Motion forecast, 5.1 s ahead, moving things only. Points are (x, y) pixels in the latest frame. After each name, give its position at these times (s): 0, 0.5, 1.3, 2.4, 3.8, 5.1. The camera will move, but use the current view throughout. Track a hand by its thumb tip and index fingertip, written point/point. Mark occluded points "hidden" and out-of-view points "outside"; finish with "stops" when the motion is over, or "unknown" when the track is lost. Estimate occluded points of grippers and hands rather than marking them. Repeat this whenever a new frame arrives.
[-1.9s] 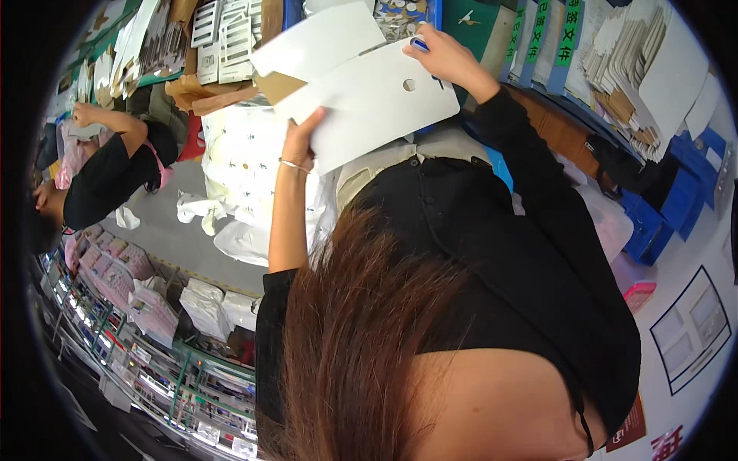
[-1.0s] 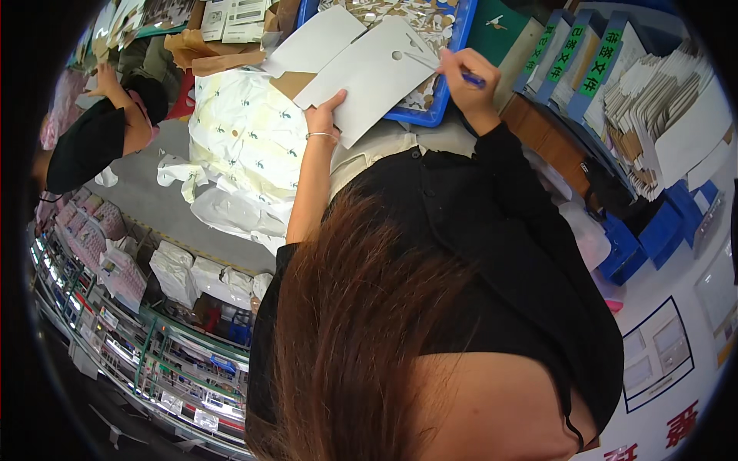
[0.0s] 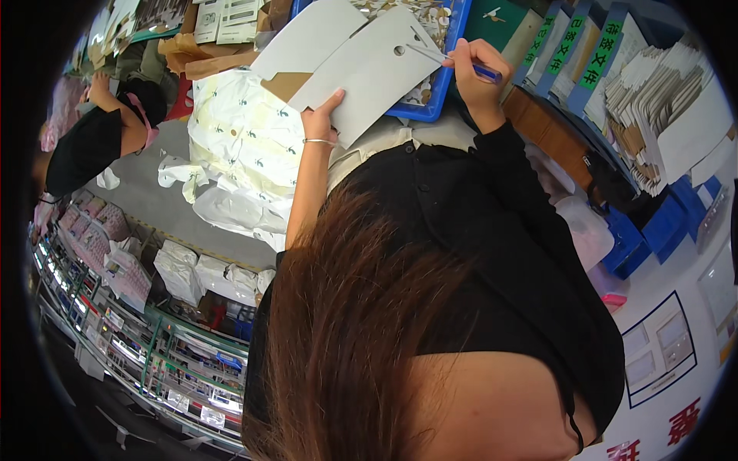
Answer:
small stack of white cardboard blanks: (344, 63) (323, 53) (381, 108) (315, 121) (305, 73) (574, 268)
blue-handled screwdriver: (475, 68) (553, 114) hidden hidden hidden hidden
left hand: (340, 95)/(328, 90) (319, 97)/(307, 91) (325, 134)/(324, 110) (314, 173)/(302, 136) (290, 128)/(293, 91) (548, 237)/(548, 212)
right hand: (454, 49)/(461, 66) (575, 108)/(545, 112) (487, 41)/(457, 28) (578, 29)/(545, 20) (481, 96)/(439, 57) (534, 273)/(538, 267)

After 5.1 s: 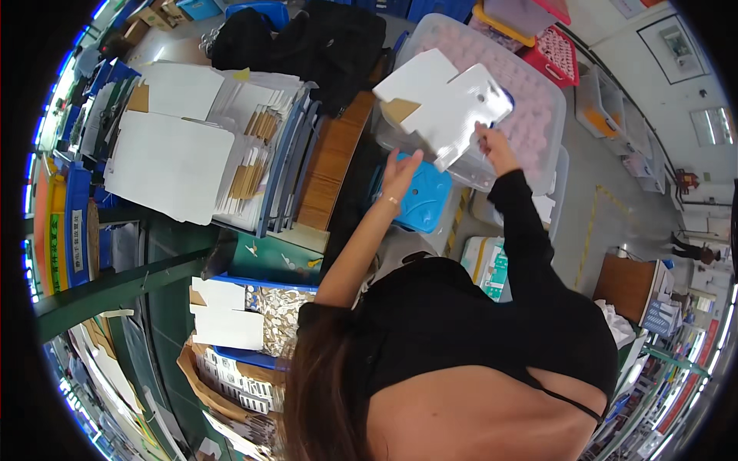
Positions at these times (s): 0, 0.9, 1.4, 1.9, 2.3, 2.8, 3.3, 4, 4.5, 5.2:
small stack of white cardboard blanks: (444, 106) (451, 105) (411, 137) stops
blue-handled screwdriver: hidden hidden (309, 242) (210, 291) (209, 319) (210, 370) (234, 301) (300, 284) (291, 293) (258, 273)
small stack of white cardboard blanks: (226, 313) (226, 313) (226, 313) (230, 315) (231, 318) (232, 382) (293, 318) (310, 325) (309, 327) (306, 342)
right hand: (480, 140)/(477, 130) (474, 121)/(469, 115) (299, 247)/(294, 248) (212, 289)/(197, 288) (204, 293)/(196, 291) (208, 371)/(209, 382) (232, 314)/(236, 314) (292, 292)/(298, 290) (284, 299)/(290, 297) (249, 284)/(259, 283)

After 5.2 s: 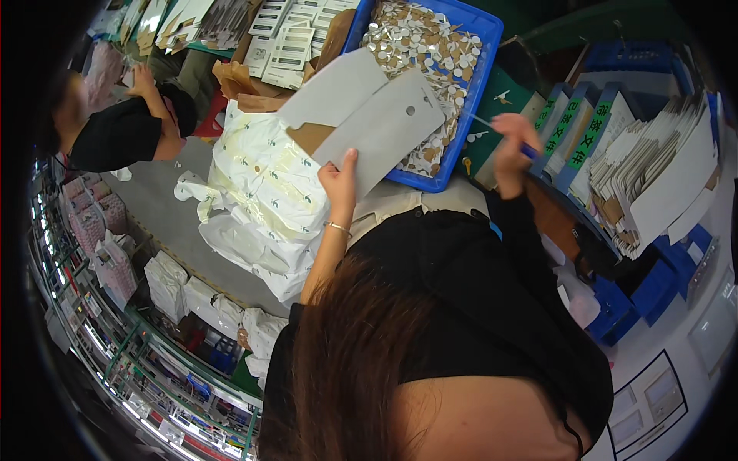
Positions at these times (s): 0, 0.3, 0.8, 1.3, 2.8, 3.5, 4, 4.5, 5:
blue-handled screwdriver: (519, 144) (493, 154) (523, 342) hidden hidden hidden (494, 34) (496, 48) (481, 118)
small stack of white cardboard blanks: (364, 120) (357, 99) (573, 303) (548, 319) (560, 304) stops
thick stack of white cardboard blanks: (660, 173) (660, 173) (660, 173) (660, 173) (696, 234) (460, 50) outside outside outside
left hand: (350, 153)/(348, 173) (345, 148)/(350, 156) (490, 236)/(511, 229) (504, 232)/(520, 224) (712, 271)/(723, 204) (389, 40)/(384, 12) (396, 5)/outside (413, 14)/outside (390, 109)/(364, 74)
right hand: (508, 119)/(502, 131) (484, 144)/(490, 125) (535, 331)/(532, 332) (549, 336)/(545, 330) (693, 225)/(686, 207) (528, 88)/(530, 83) (476, 30)/(493, 34) (481, 38)/(501, 40) (473, 108)/(482, 95)

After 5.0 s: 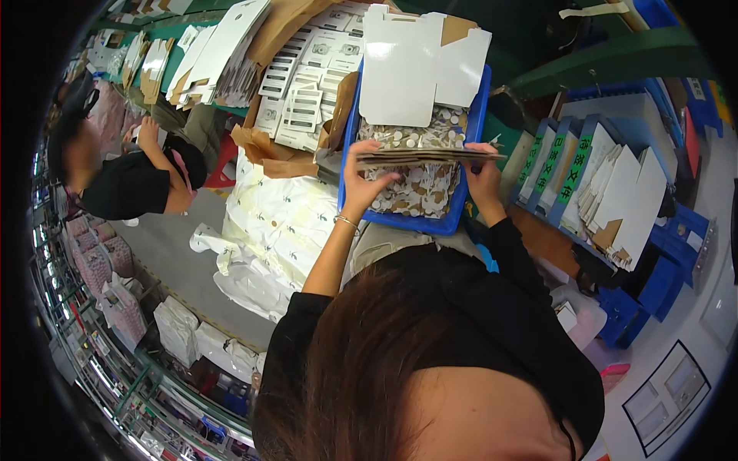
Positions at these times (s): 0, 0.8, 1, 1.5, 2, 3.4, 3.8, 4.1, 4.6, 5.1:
blue-handled screwdriver: (476, 168) (493, 134) (480, 119) (469, 130) (519, 264) (521, 203) (472, 204) (466, 199) (494, 203) (460, 204)
small stack of white cardboard blanks: (427, 156) (420, 131) (397, 169) (376, 209) (384, 275) (366, 204) (368, 201) (368, 203) (373, 195) (373, 194)
left hand: (398, 173)/(373, 142) (393, 171)/(380, 154) (310, 220)/(351, 180) (353, 237)/(343, 220) (347, 298)/(338, 270) (362, 235)/(351, 229) (366, 225)/(356, 223) (367, 228)/(355, 226) (370, 221)/(358, 217) (373, 219)/(361, 216)
right hand: (468, 160)/(475, 147) (475, 126)/(485, 111) (457, 127)/(468, 116) (442, 135)/(438, 101) (512, 255)/(457, 251) (526, 190)/(507, 186) (462, 189)/(462, 200) (456, 187)/(458, 200) (474, 188)/(473, 199) (449, 192)/(452, 204)

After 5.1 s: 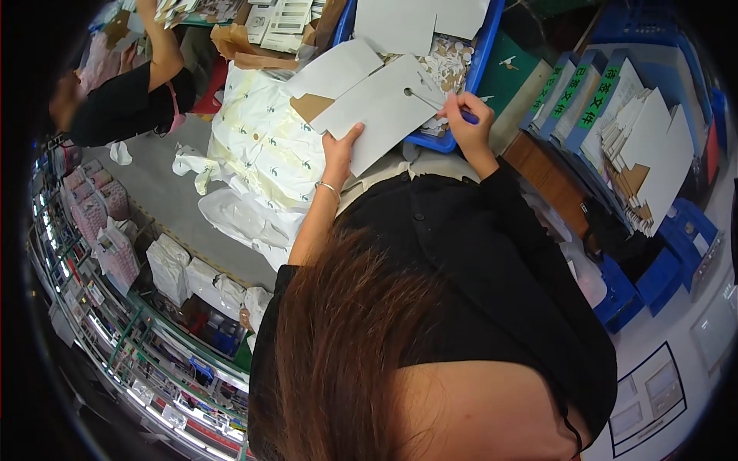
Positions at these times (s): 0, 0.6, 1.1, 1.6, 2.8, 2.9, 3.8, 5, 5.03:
blue-handled screwdriver: (464, 114) (599, 141) (521, 100) (471, 82) (554, 242) (546, 261) hidden (493, 93) (492, 95)
thick stack of white cardboard blanks: (415, 20) (415, 20) (415, 20) (415, 20) (415, 20) (415, 20) outside outside outside
small stack of white cardboard blanks: (364, 100) (364, 98) (381, 92) (341, 87) (662, 233) (640, 257) (557, 295) (573, 281) (573, 281)
left hand: (362, 127)/(350, 125) (344, 141)/(332, 132) (356, 136)/(346, 119) (337, 123)/(325, 120) (570, 182)/(565, 156) (576, 231)/(576, 205) (397, 28)/(368, 14) (364, 73)/(339, 50) (358, 73)/(335, 49)
right hand: (451, 99)/(454, 113) (586, 106)/(567, 96) (470, 77)/(462, 71) (463, 83)/(458, 77) (560, 232)/(567, 220) (555, 246)/(562, 240) (547, 286)/(545, 284) (475, 82)/(487, 60) (473, 85)/(483, 64)

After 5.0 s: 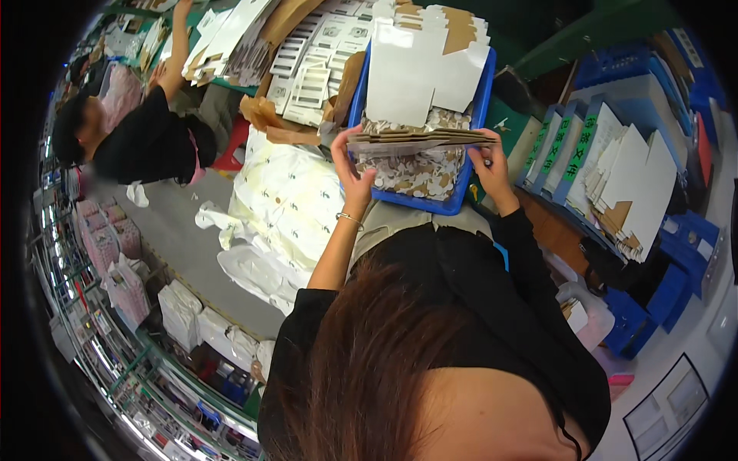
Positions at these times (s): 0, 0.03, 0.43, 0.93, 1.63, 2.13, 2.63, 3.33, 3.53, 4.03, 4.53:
blue-handled screwdriver: (487, 159) (486, 161) (472, 163) (517, 122) (544, 161) (481, 180) (483, 183) (470, 186) (459, 181) (579, 185) (503, 164)
small stack of white cardboard blanks: (420, 141) (419, 140) (410, 150) (427, 151) (377, 167) (377, 173) (382, 173) (383, 171) (383, 170) (379, 161) (390, 169)
left hand: (378, 153)/(356, 132) (373, 154)/(352, 132) (364, 142)/(349, 125) (324, 214)/(358, 154) (371, 189)/(366, 188) (371, 195)/(365, 195) (379, 203)/(369, 199) (377, 192)/(371, 193) (379, 192)/(372, 192) (358, 197)/(353, 187) (368, 202)/(362, 187)
right hand: (471, 151)/(479, 130) (470, 154)/(476, 134) (461, 154)/(464, 138) (488, 122)/(498, 102) (528, 131)/(514, 135) (471, 165)/(474, 181) (476, 167)/(479, 181) (458, 172)/(464, 186) (451, 168)/(454, 180) (564, 158)/(546, 156) (482, 155)/(474, 156)

